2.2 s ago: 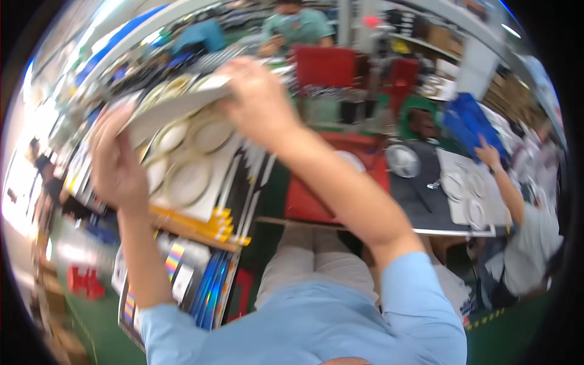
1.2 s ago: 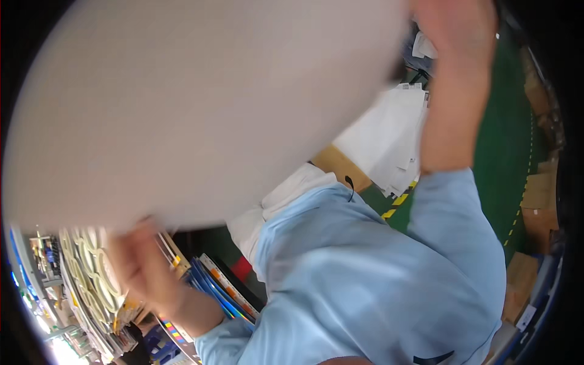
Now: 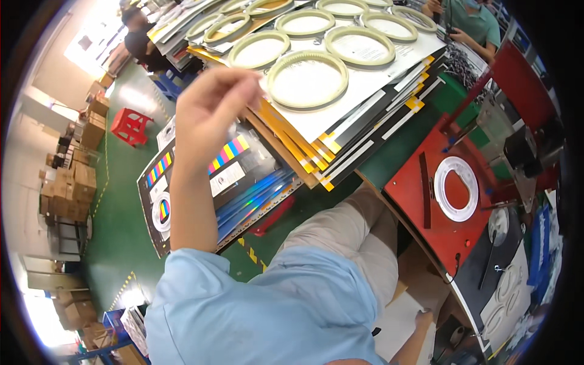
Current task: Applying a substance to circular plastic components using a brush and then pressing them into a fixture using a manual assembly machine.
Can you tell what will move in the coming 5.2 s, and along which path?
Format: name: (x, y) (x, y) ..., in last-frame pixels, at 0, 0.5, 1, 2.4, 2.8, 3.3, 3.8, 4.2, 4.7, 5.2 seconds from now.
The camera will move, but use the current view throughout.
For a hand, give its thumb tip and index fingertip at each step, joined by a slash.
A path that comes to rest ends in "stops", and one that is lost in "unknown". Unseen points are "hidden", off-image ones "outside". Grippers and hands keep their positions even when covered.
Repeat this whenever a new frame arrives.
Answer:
cream toothed ring with grey band: (308, 80) (300, 85) (373, 224) (423, 232) (418, 235) (451, 265) (435, 265) (432, 267) (424, 261) (422, 220)
black brush: (487, 260) (487, 260) (487, 260) (500, 244) (504, 248) (479, 261) (451, 240) (454, 290) (494, 257) (488, 250)
left hand: (247, 94)/(253, 85) (301, 59)/(297, 49) (358, 181)/(357, 166) (401, 220)/(409, 207) (391, 221)/(406, 203) (436, 223)/(457, 214) (421, 219)/(443, 204) (418, 240)/(438, 236) (401, 232)/(423, 229) (402, 199)/(410, 181)
right hand: (421, 308)/(426, 306) (401, 293)/(404, 283) (439, 275)/(404, 216) (496, 255)/(497, 256) (505, 248)/(506, 249) (484, 281)/(485, 269) (467, 267)/(475, 252) (476, 304)/(482, 287) (491, 280)/(492, 271) (485, 259)/(489, 258)

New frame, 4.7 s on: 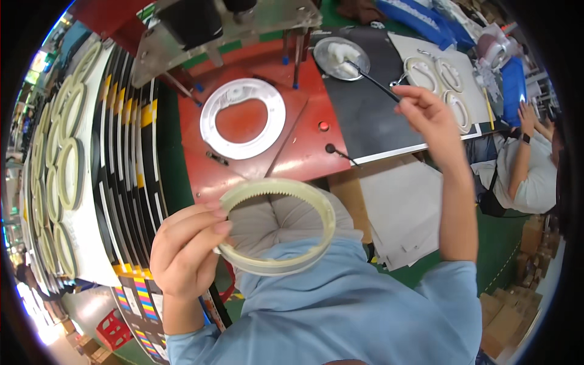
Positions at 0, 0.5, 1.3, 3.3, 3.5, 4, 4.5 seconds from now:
cream toothed ring with grey band: (276, 226) (241, 191) (242, 96) (245, 100) (245, 129) (245, 100) (245, 100)
black brush: (376, 83) (364, 85) (373, 95) stops
red press lever handle: hidden hidden hidden hidden (156, 14) (133, 6) hidden
left hand: (225, 238)/(223, 225) (195, 215)/(185, 192) (208, 125)/(200, 130) (257, 113)/(243, 95) (234, 125)/(232, 108) (197, 174)/(177, 152) (205, 173)/(185, 152)
right hand: (400, 104)/(391, 96) (371, 95)/(373, 90) (234, 150)/(239, 135) unknown

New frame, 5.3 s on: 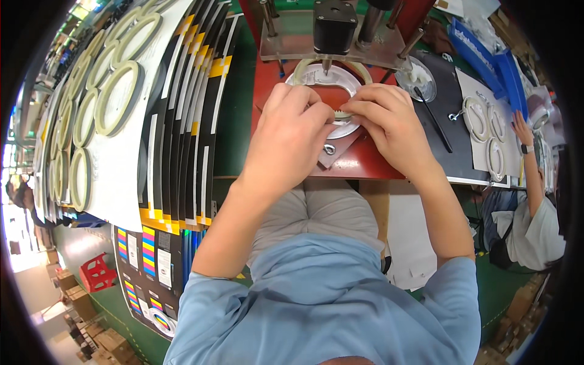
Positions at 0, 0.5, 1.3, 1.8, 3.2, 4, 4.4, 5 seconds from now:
cream toothed ring with grey band: (330, 88) (323, 88) (324, 84) (325, 95) (322, 104) (318, 98) (337, 88) (354, 135)
white plastic ring housing: (328, 100) (328, 100) (328, 100) (328, 100) (321, 104) (320, 99) (343, 92) (358, 138)
left hand: (328, 124)/(326, 117) (304, 130)/(304, 123) (296, 142)/(303, 124) (294, 146)/(301, 125) (297, 99)/(301, 87) (290, 92)/(275, 80) (331, 79)/(323, 75) (319, 158)/(313, 133)
right hand: (362, 117)/(353, 107) (349, 120)/(335, 111) (345, 120)/(338, 107) (337, 130)/(329, 116) (338, 94)/(345, 66) unknown

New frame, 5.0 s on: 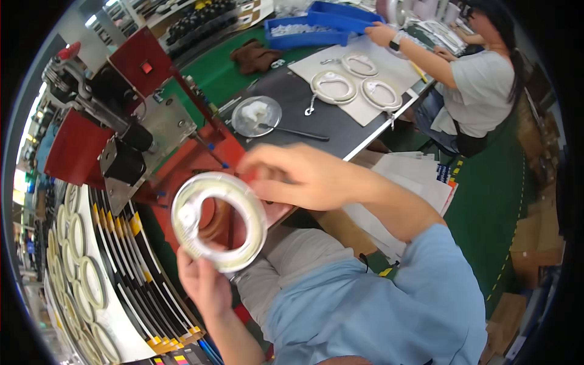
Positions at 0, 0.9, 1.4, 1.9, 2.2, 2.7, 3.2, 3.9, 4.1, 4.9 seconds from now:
cream toothed ring with grey band: (219, 222) (359, 69) (325, 61) hidden hidden hidden hidden hidden hidden hidden
white plastic ring housing: (219, 224) (359, 71) (326, 62) hidden hidden hidden hidden hidden hidden hidden
white plastic ring housing: outside outside outside outside outside outside outside (191, 210) stops
left hand: (205, 259)/(198, 241) (304, 254)/(301, 249) (292, 263)/(289, 258) (276, 343)/(276, 336) outside outside outside (230, 223)/(215, 210) (226, 229)/(216, 217) outside
right hand: (245, 191)/(246, 182) (376, 71)/(370, 78) (331, 54)/(329, 63) (321, 91)/(316, 101) (265, 265)/(275, 273) (247, 293)/(257, 297) (253, 287)/(260, 292) (267, 263)/(273, 271) (260, 271)/(266, 277) (241, 323)/(245, 322)

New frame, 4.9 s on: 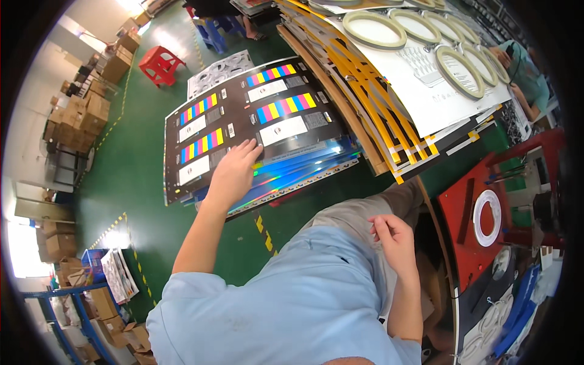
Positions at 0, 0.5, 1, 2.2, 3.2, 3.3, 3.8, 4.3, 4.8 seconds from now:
black printed sheet with colour bars: (248, 123) (261, 119) outside (376, 338) (408, 323) stops
cream toothed ring with grey band: (460, 71) (460, 71) (460, 71) (460, 71) (460, 71) (439, 62) (483, 132) (465, 237) (460, 249)
left hand: (250, 165)/(257, 146) (111, 97)/(124, 84) unknown
right hand: (376, 219)/(370, 220) (336, 193)/(380, 138) outside (351, 362)/(353, 363) (407, 271)/(403, 271) (397, 265)/(395, 262) (428, 254)/(430, 233) (484, 260)/(494, 234) (488, 267)/(498, 247)

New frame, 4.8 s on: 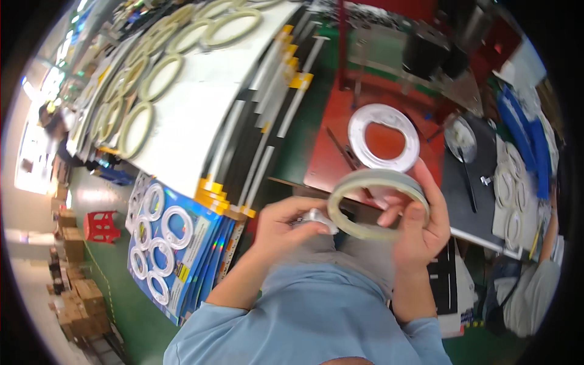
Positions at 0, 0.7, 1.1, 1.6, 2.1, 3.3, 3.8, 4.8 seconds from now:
black brush: (467, 181) (467, 181) (467, 181) (467, 181) (483, 157) (415, 212) (438, 256) (468, 180)
cream toothed ring with grey band: (378, 204) (399, 221) (419, 237) (384, 221) (378, 214) (390, 252) (379, 259) (378, 225)
left hand: (328, 232)/(329, 208) (372, 240)/(375, 211) (378, 252)/(387, 230) (347, 220)/(352, 202) (339, 216)/(344, 196) (344, 216)/(357, 197) (345, 246)/(362, 236) (332, 213)/(346, 193)
right hand: (415, 206)/(417, 165) (428, 215)/(422, 209) (434, 247)/(443, 229) (475, 193)/(482, 189) (483, 167)/(484, 165) (443, 231)/(440, 213) (461, 270)/(458, 249) (469, 194)/(473, 187)

